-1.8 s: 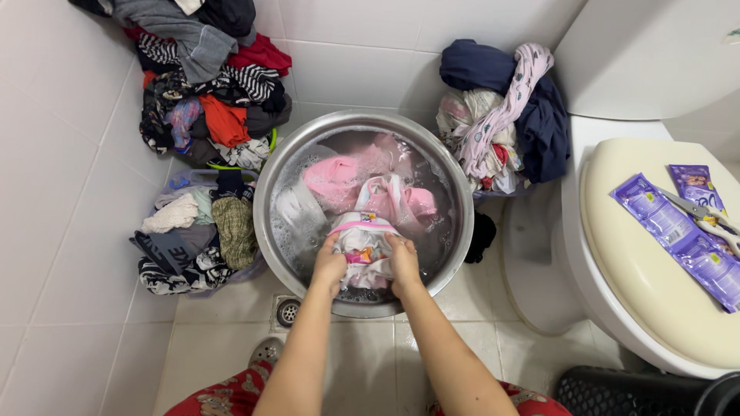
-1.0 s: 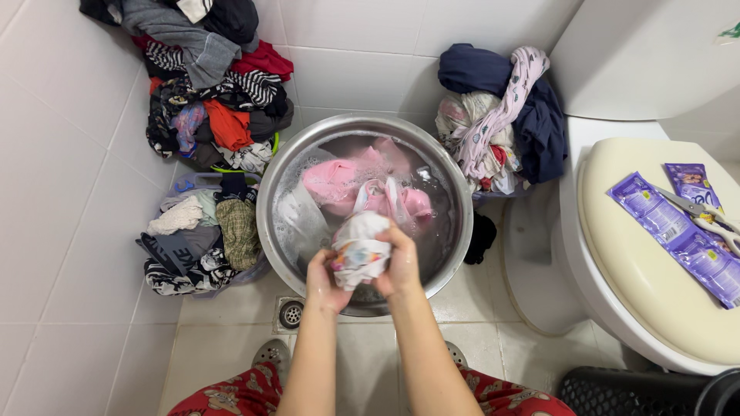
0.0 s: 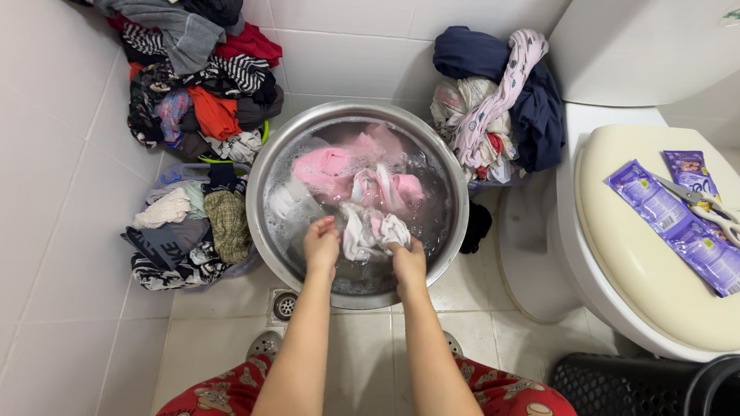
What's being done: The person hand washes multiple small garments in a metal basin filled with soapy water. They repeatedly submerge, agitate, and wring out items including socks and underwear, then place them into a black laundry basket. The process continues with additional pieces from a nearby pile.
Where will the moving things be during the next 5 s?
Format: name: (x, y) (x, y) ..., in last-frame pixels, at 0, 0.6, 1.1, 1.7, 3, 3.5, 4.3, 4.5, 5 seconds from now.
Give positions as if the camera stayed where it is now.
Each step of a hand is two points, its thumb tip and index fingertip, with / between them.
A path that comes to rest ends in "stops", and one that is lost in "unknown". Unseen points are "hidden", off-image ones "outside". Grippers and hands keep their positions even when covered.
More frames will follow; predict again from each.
white printed underwear with pink trim: (370, 233) (375, 228) (373, 238) (371, 225) (369, 228) (364, 237) (373, 223) (384, 215) (370, 250)
left hand: (335, 232)/(332, 219) (367, 248)/(358, 233) (333, 244)/(328, 230) (319, 217)/(315, 191) (347, 250)/(342, 220) (342, 262)/(333, 230) (334, 222)/(324, 156) (349, 196)/(342, 132) (392, 218)/(386, 204)
right hand: (392, 246)/(404, 240) (394, 241)/(395, 228) (414, 230)/(412, 228) (455, 209)/(437, 183) (387, 246)/(382, 215) (391, 257)/(384, 230) (447, 225)/(431, 171) (449, 205)/(440, 135) (386, 229)/(386, 215)

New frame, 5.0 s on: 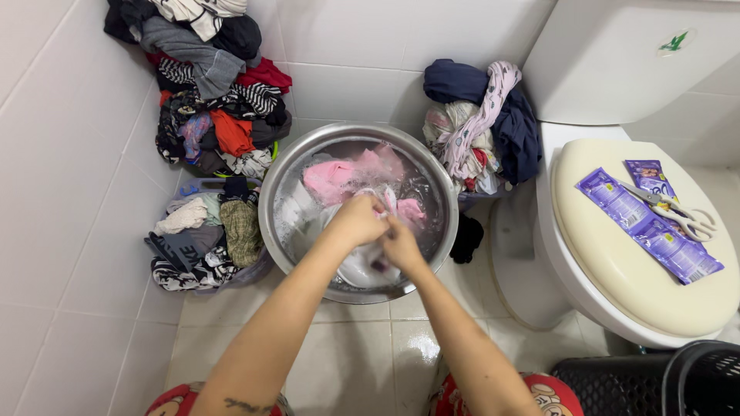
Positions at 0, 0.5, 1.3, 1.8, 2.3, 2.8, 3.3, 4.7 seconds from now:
white printed underwear with pink trim: (365, 254) (368, 218) (379, 210) (380, 237) (362, 247) (361, 258) (369, 254) (345, 262)
left hand: (384, 223)/(379, 212) (350, 259)/(335, 195) (347, 209)/(340, 188) (339, 250)/(337, 225) (330, 261)/(332, 254) (334, 261)/(334, 258) (368, 251)/(362, 235) (345, 225)/(335, 190)
right hand: (380, 237)/(380, 224) (384, 199)/(378, 189) (424, 186)/(422, 174) (416, 218)/(418, 209) (384, 255)/(378, 225) (384, 259)/(378, 233) (376, 235)/(370, 211) (353, 273)/(340, 251)

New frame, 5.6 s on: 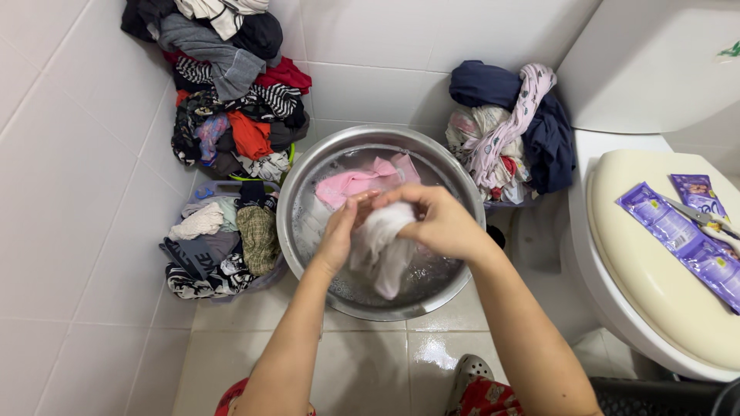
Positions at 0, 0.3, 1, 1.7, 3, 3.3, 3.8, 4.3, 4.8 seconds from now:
white printed underwear with pink trim: (385, 243) (383, 225) (381, 250) (393, 245) (398, 261) (394, 259) (392, 261) (385, 256) (386, 244)
left hand: (348, 199)/(375, 194) (343, 206)/(388, 205) (375, 209)/(398, 216) (418, 241)/(418, 241) (403, 236)/(426, 253) (411, 246)/(415, 259) (414, 255)/(410, 266) (405, 253)/(397, 259) (404, 242)/(401, 245)
right hand: (394, 231)/(378, 208) (388, 176)/(384, 155) (409, 196)/(390, 196) (376, 200)/(379, 190) (425, 178)/(387, 171) (404, 161)/(407, 193) (370, 184)/(382, 207) (360, 197)/(367, 209) (368, 193)/(378, 190)

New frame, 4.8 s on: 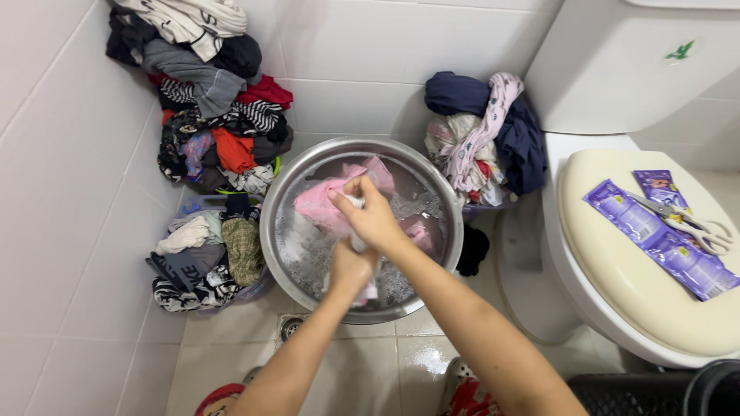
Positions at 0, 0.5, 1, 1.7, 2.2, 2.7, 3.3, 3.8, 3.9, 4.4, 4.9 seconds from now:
white printed underwear with pink trim: (358, 245) (330, 195) (357, 212) (345, 208) (336, 209) (333, 221) (390, 271) (387, 282) (388, 283) (325, 253) (267, 219)
left hand: (377, 243)/(376, 246) (357, 195)/(351, 194) (386, 198)/(385, 189) (376, 204)/(370, 221) (359, 198)/(356, 207) (350, 200)/(352, 216) (411, 278)/(402, 267) (388, 309)/(390, 285) (388, 309)/(390, 287) (345, 259)/(338, 246) (224, 218)/(284, 223)
right hand: (337, 196)/(348, 193) (368, 250)/(372, 198) (362, 220)/(372, 198) (351, 232)/(358, 229) (348, 246)/(359, 219) (403, 230)/(362, 223) (360, 177)/(372, 204) (334, 212)/(353, 226) (334, 217)/(350, 228) (353, 198)/(337, 212) (297, 201)/(298, 193)

